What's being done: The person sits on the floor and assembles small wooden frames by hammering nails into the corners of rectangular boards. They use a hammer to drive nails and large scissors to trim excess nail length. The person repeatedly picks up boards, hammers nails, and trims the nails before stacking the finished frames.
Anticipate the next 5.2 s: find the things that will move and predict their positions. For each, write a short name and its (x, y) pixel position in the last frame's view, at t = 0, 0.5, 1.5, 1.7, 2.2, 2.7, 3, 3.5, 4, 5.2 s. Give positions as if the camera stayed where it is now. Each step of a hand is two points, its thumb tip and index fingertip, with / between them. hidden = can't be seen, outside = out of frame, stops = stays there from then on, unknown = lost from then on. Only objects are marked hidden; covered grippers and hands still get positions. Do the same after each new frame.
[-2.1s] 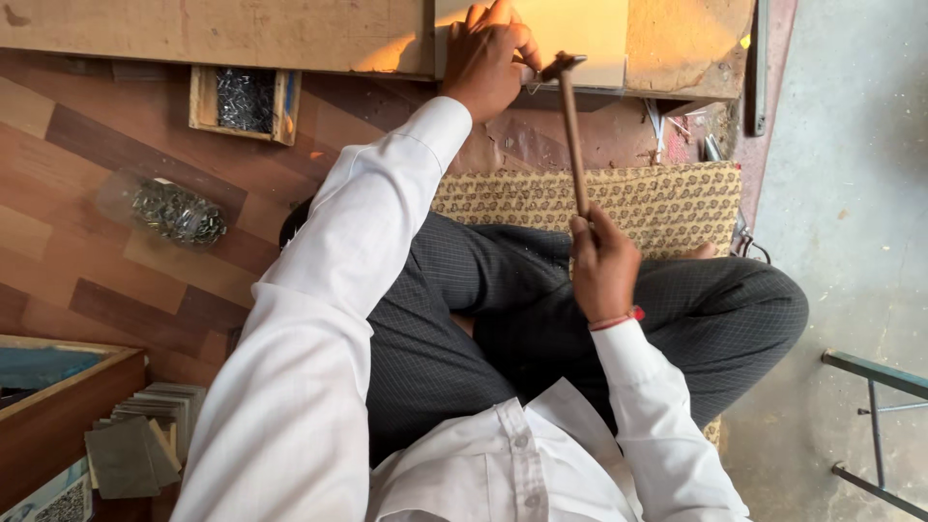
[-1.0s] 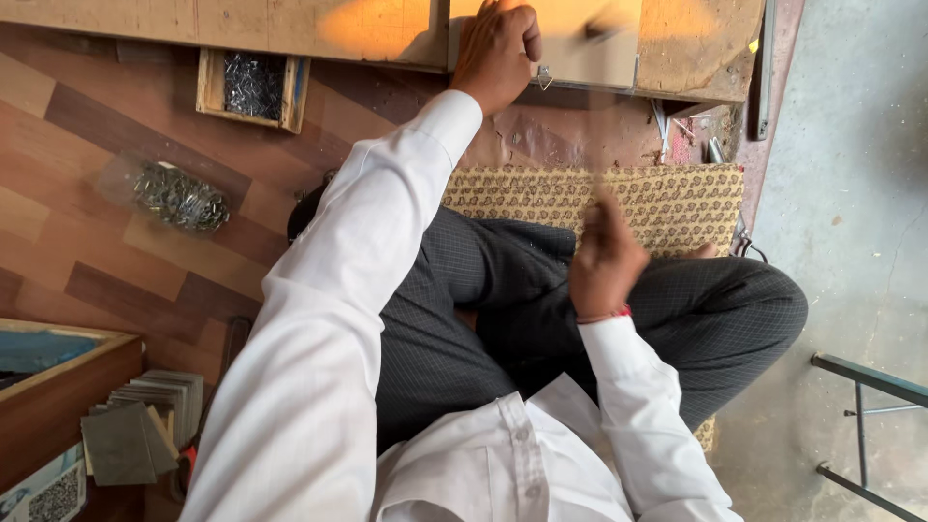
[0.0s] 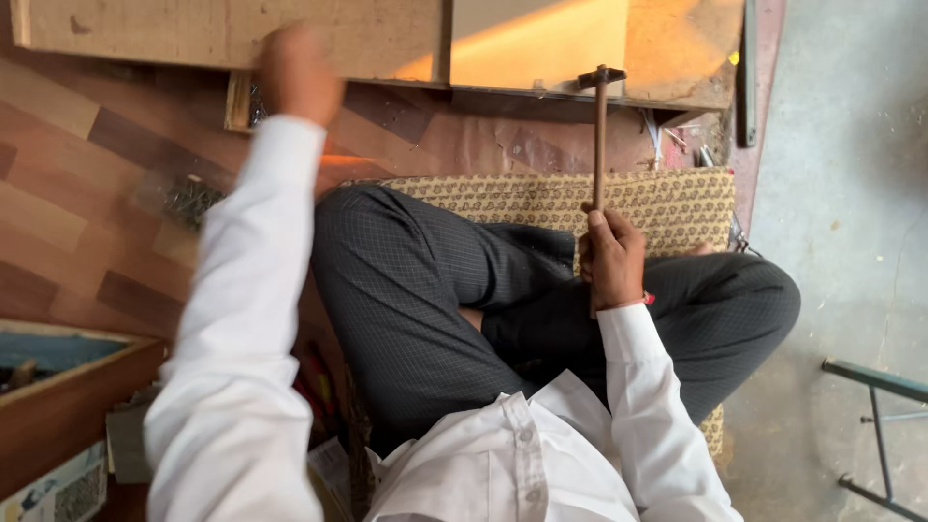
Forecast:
wooden-handled hammer: (600, 167) (590, 171) (583, 166) (582, 165) (583, 164) (576, 153) (584, 146) (578, 157) (601, 140) (584, 165)
fibreboard panel with metal hanger: (539, 43) (539, 43) (539, 43) (546, 50) (548, 59) (546, 62) (547, 64) (547, 56) (545, 57) outside
left hand: (326, 61)/(324, 55) (285, 107)/(291, 106) (518, 59)/(524, 57) (528, 71)/(527, 73) (532, 84)/(529, 83) (534, 83)/(534, 80) (534, 84)/(533, 84) (531, 82)/(531, 81) (505, 74)/(517, 57) (547, 71)/(553, 55)
right hand: (595, 215)/(581, 209) (590, 211)/(566, 209) (583, 207)/(561, 204) (581, 209)/(558, 207) (577, 210)/(562, 204) (574, 219)/(587, 195) (579, 221)/(593, 194) (583, 220)/(591, 201) (594, 211)/(604, 188) (578, 205)/(565, 192)

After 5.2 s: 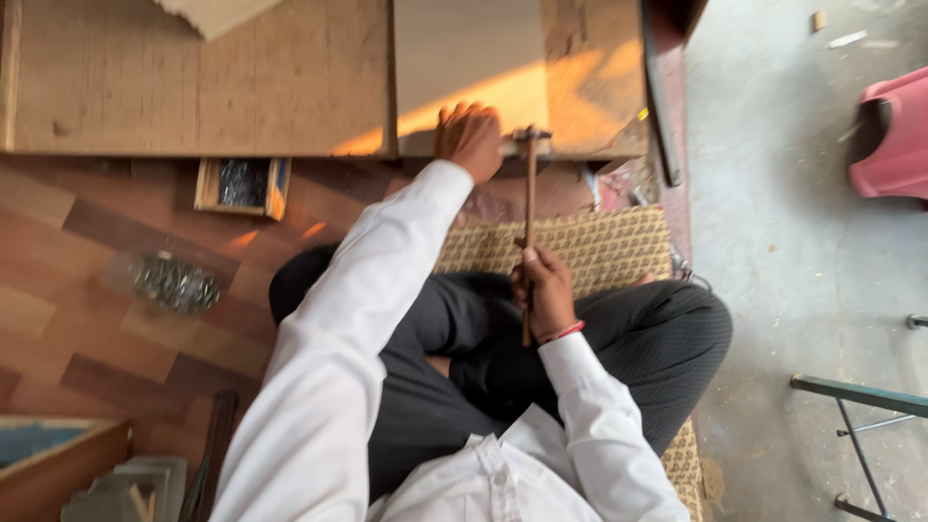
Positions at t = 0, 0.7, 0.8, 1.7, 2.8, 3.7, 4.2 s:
wooden-handled hammer: (529, 215) (530, 214) (530, 215) (529, 213) (540, 193) (528, 190) (532, 179)
fibreboard panel with metal hanger: (470, 70) (474, 109) (474, 109) (486, 129) stops
left hand: (487, 138)/(490, 124) (457, 128)/(464, 118) (464, 130)/(466, 123) (475, 150)/(473, 148) (452, 138)/(466, 126) (456, 136)/(470, 119) (454, 136)/(464, 107)
right hand: (529, 251)/(517, 241) (529, 253)/(517, 243) (528, 253)/(516, 244) (525, 261)/(524, 247) (524, 261)/(535, 229) (533, 258)/(540, 226) (543, 260)/(543, 224)

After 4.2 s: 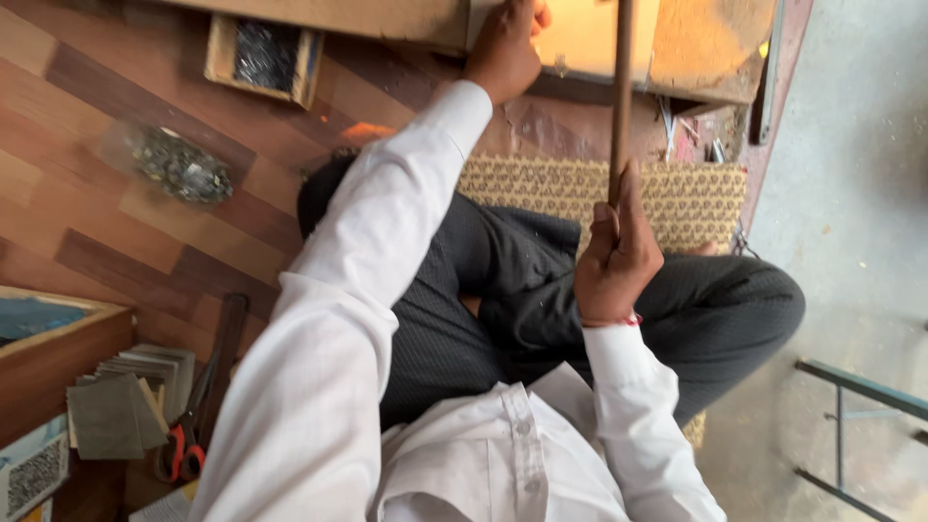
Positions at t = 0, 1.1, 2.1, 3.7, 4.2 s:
wooden-handled hammer: (621, 109) (631, 152) (632, 173) stops
fibreboard panel with metal hanger: (566, 32) outside (704, 55) hidden hidden
left hand: (523, 35)/outside outside outside outside outside
right hand: (606, 207)/(621, 166) (653, 167)/(675, 157) (756, 169)/(713, 133) (685, 117)/(670, 120) (682, 110)/(669, 112)

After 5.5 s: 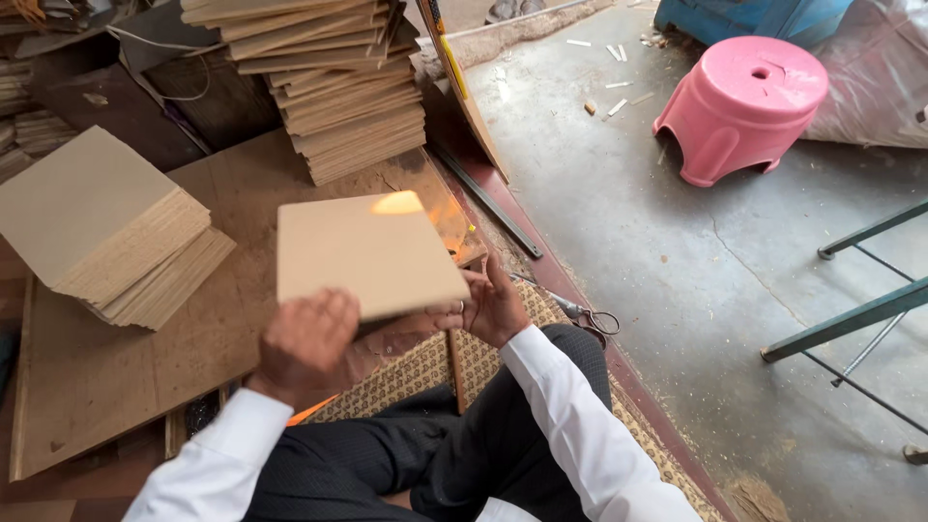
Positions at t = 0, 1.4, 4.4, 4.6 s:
plain fibreboard panel: (365, 257) (310, 237) hidden (317, 240)
large metal scissors: (571, 309) (571, 309) (394, 270) (393, 268)
left hand: (343, 311)/(347, 296) (238, 162)/(250, 167) unknown
right hand: (480, 271)/(442, 276) (582, 308)/(587, 287) (408, 307)/(428, 271) (405, 320)/(427, 274)

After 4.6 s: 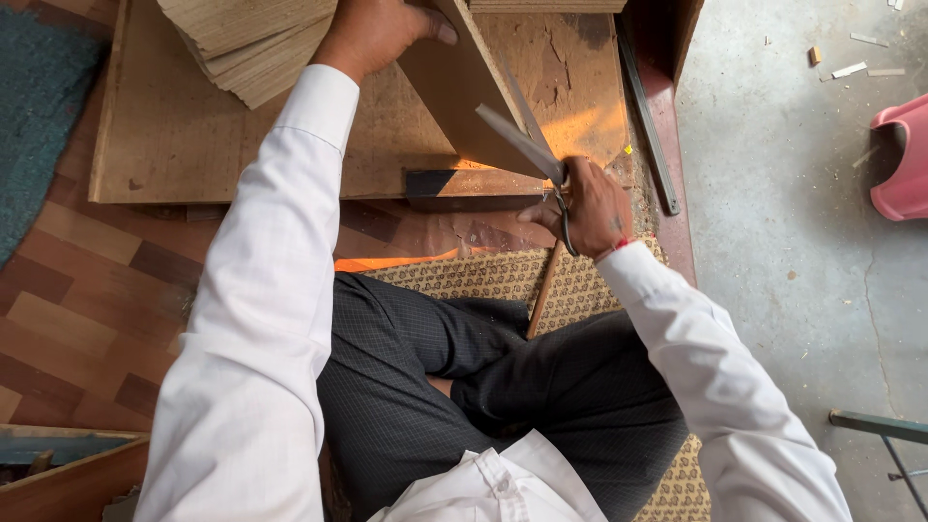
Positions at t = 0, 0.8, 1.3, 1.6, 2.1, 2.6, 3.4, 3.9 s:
plain fibreboard panel: (471, 87) (479, 87) (483, 94) (482, 98) (486, 94) (498, 110) (461, 97) hidden
large metal scissors: (544, 162) (532, 117) (534, 96) (526, 89) (581, 95) (656, 65) (575, 200) (568, 198)
left hand: (450, 35)/(437, 7) (476, 58)/outside (496, 81)/outside (496, 87)/outside (508, 86)/outside (479, 60)/outside (461, 61)/(441, 22) unknown
right hand: (523, 223)/(566, 182) (497, 170)/(549, 150) (489, 150)/(548, 126) (488, 157)/(552, 119) (515, 144)/(566, 111) (554, 145)/(574, 110) (553, 251)/(596, 210) (543, 242)/(586, 218)

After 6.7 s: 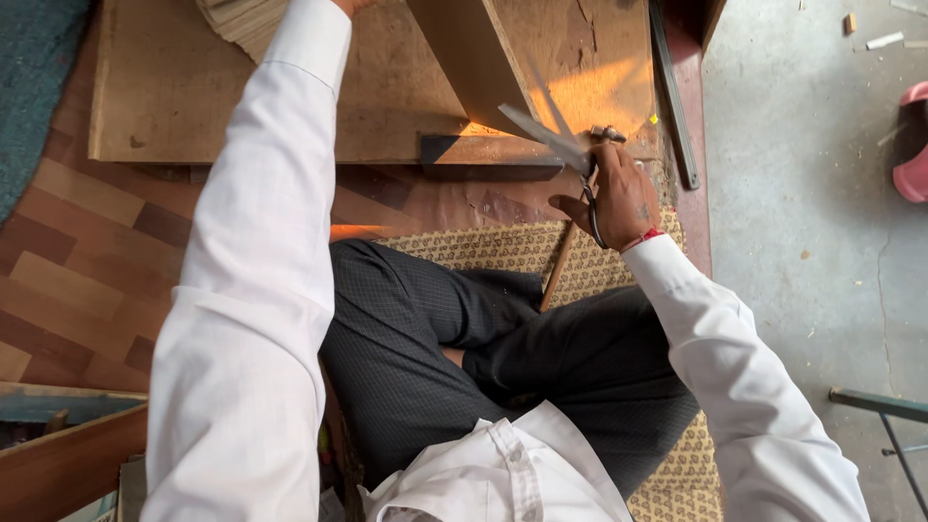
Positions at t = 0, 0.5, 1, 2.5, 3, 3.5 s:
plain fibreboard panel: hidden hidden (484, 58) (494, 41) (495, 44) (507, 54)
large metal scissors: (571, 157) (570, 162) (551, 114) (554, 56) (572, 37) (662, 16)
right hand: (552, 198)/(593, 158) (550, 191)/(581, 178) (532, 162)/(578, 147) (505, 119)/(571, 100) (517, 105)/(586, 90) (583, 88)/(615, 50)

